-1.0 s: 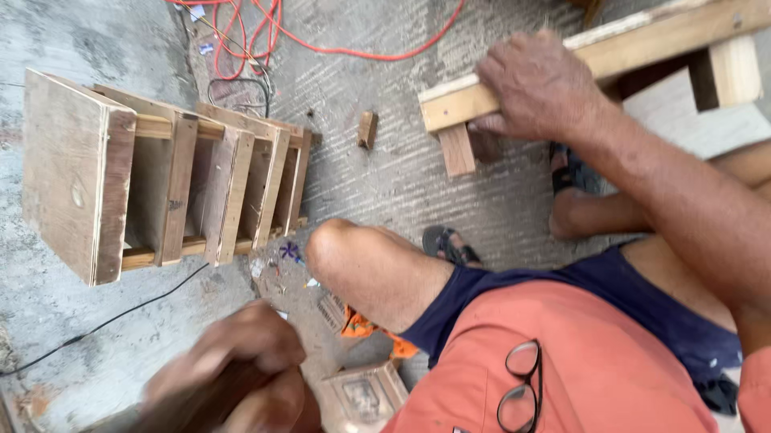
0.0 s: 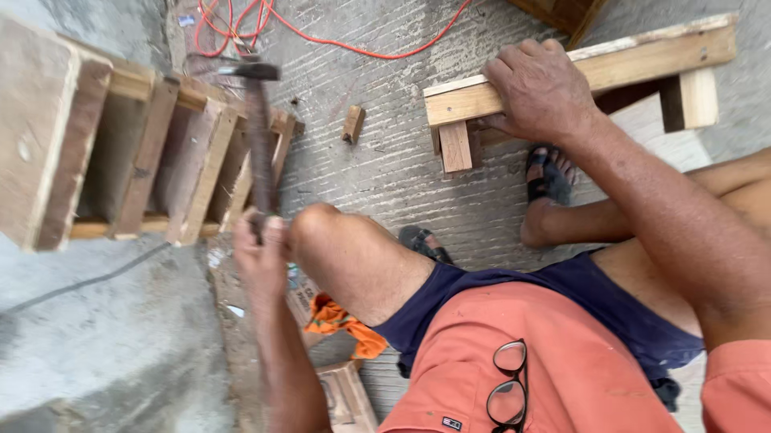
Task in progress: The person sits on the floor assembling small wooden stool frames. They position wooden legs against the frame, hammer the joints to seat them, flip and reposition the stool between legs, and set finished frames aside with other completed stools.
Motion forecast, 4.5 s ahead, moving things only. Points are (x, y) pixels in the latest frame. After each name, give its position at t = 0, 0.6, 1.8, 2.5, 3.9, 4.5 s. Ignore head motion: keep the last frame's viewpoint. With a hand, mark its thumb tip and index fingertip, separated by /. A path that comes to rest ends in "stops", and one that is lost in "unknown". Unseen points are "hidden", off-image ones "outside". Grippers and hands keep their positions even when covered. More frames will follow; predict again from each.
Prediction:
small wooden stool frame: (584, 96) (558, 90) (556, 81) (518, 71) (492, 58) (460, 86)
left hand: (280, 223)/(276, 221) (366, 202)/(360, 189) (500, 133)/(458, 106) (458, 133)/(428, 115) (537, 125)/(515, 99) (534, 138)/(509, 106)
right hand: (487, 120)/(493, 73) (507, 102)/(502, 55) (499, 93)/(468, 73) (478, 43)/outside (518, 105)/(575, 46) (550, 81)/(551, 69)

